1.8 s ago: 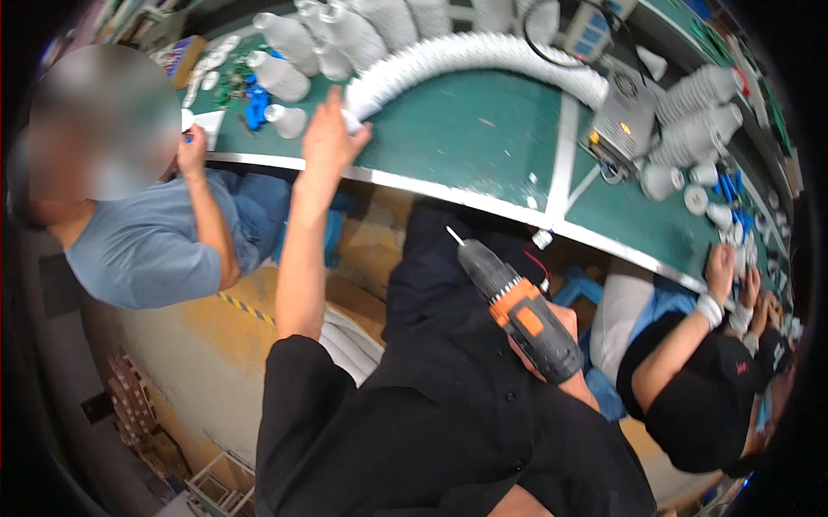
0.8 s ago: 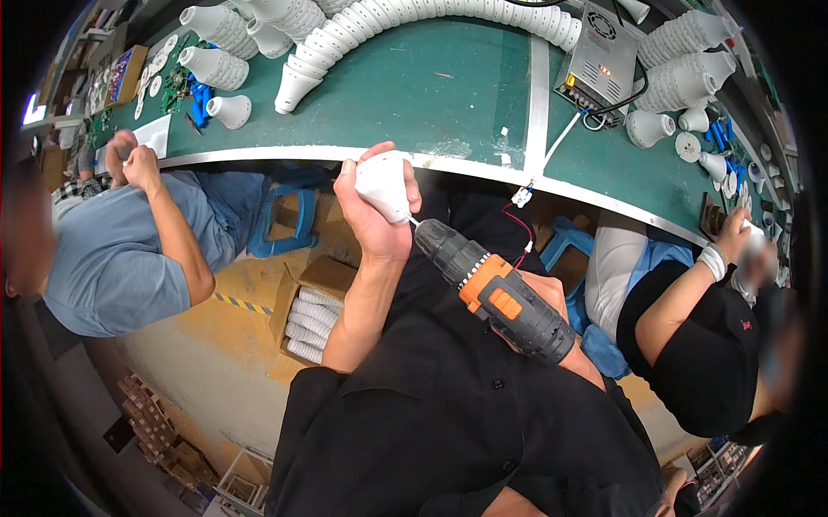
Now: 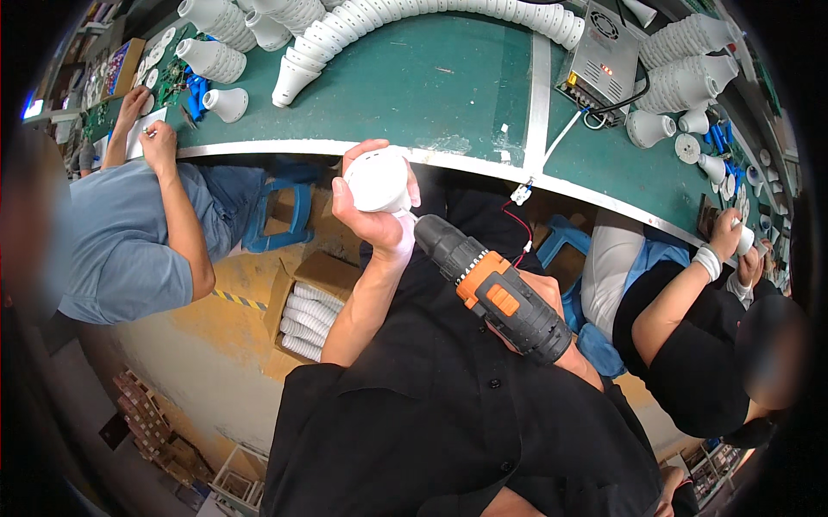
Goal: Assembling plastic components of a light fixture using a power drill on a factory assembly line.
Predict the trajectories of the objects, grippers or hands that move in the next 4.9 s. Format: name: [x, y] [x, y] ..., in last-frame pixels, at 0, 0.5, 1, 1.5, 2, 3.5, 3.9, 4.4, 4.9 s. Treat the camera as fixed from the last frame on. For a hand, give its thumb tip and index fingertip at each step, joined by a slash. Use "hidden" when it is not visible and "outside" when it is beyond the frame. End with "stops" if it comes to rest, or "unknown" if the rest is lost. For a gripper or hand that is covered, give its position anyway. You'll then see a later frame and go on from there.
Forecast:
left hand: [332, 179]/[385, 141] [333, 179]/[385, 144] [333, 180]/[383, 143] [334, 183]/[382, 146] [336, 183]/[383, 147] [339, 187]/[389, 151] [343, 190]/[393, 154] [346, 189]/[397, 154] [342, 183]/[393, 151]

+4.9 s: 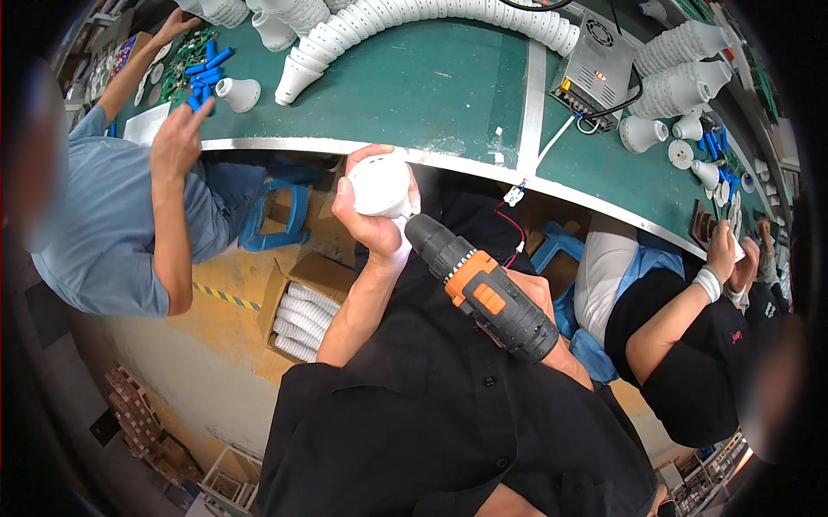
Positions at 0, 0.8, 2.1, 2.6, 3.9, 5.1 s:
orange and black cordless drill: [481, 286] [483, 285] [457, 264] [484, 281] stops
white plastic bulb housing: [380, 186] [376, 179] hidden [250, 79] stops
white plastic bulb housing: [294, 83] [294, 83] [294, 83] [295, 83] [391, 174] [379, 175]
left hand: [339, 178]/[389, 149] [333, 172]/[384, 140] [239, 86]/[220, 62] [305, 101]/[285, 64] [345, 151]/[389, 143] [335, 172]/[383, 148]

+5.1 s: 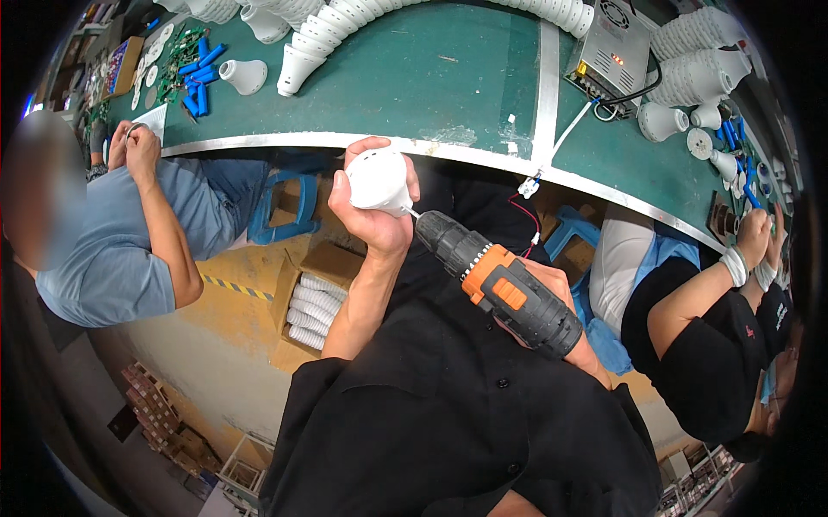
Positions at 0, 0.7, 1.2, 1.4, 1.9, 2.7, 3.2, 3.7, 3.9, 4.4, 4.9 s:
left hand: [337, 170]/[388, 142] [336, 179]/[387, 142] [336, 179]/[388, 142] [335, 177]/[386, 142] [337, 180]/[386, 143] [336, 188]/[385, 149] [340, 185]/[390, 151] [345, 189]/[394, 155] [345, 189]/[393, 155] [346, 187]/[394, 153] [339, 188]/[388, 151]

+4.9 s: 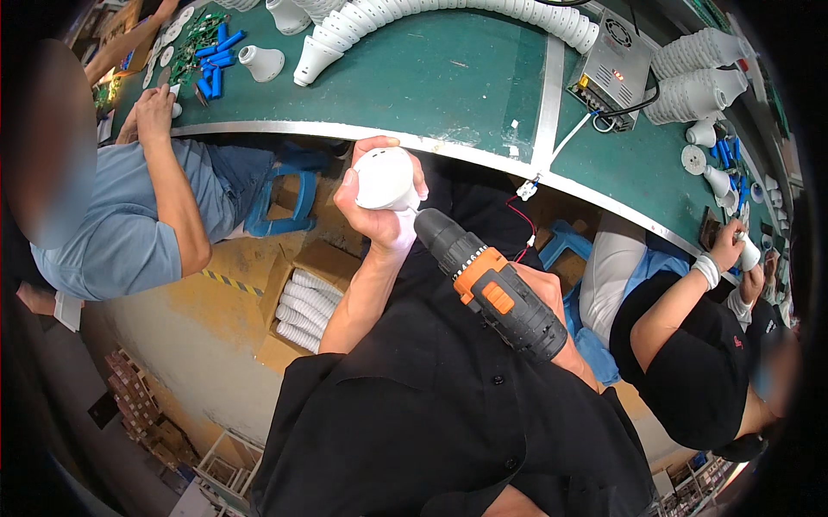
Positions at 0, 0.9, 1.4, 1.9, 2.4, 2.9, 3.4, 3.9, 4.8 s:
orange and black cordless drill: [489, 283] [486, 286] [507, 277] [505, 273] [500, 269] [512, 241] [501, 271] [499, 282] [493, 280]
white plastic bulb housing: [387, 180] [372, 175] [271, 115] [272, 58] [258, 60] stops
white plastic bulb housing: [313, 63] [313, 63] [313, 63] [313, 63] [316, 63] [325, 92] [306, 134] [392, 167] [389, 170]
left hand: [347, 174]/[397, 143] [334, 169]/[382, 138] [232, 104]/[266, 89] [280, 36]/[249, 41] [345, 72]/[311, 47] [343, 114]/[316, 80] [332, 127]/[302, 114] [348, 144]/[393, 132] [347, 153]/[398, 135]
right hand: [491, 303]/[497, 286] [488, 305]/[495, 290] [497, 296]/[501, 282] [499, 288]/[500, 273] [492, 290]/[496, 277] [511, 273]/[526, 256] [493, 288]/[495, 277] [495, 302]/[503, 284] [491, 301]/[499, 281]

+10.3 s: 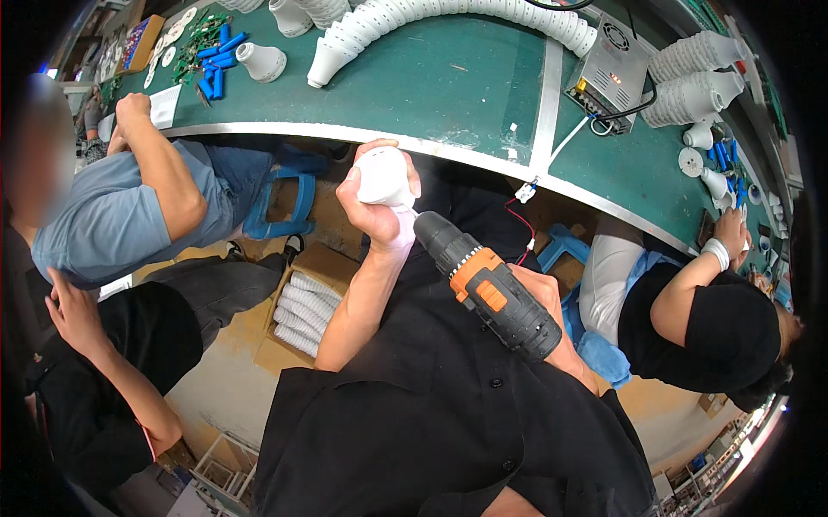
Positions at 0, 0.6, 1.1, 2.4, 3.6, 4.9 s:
orange and black cordless drill: [485, 283] [507, 274] [509, 272] [485, 273] stops
white plastic bulb housing: [384, 178] [233, 85] [273, 60] [257, 50] stops
white plastic bulb housing: [326, 66] [326, 66] [326, 66] [307, 124] [371, 181] [378, 182]
left hand: [350, 169]/[393, 142] [210, 81]/[251, 73] [283, 38]/[274, 44] [334, 133]/[291, 91] [323, 156]/[385, 141] [337, 167]/[388, 151]
right hand: [490, 305]/[494, 285] [501, 297]/[505, 282] [500, 292]/[508, 283] [494, 295]/[501, 284] [489, 296]/[494, 281] [484, 300]/[487, 286]

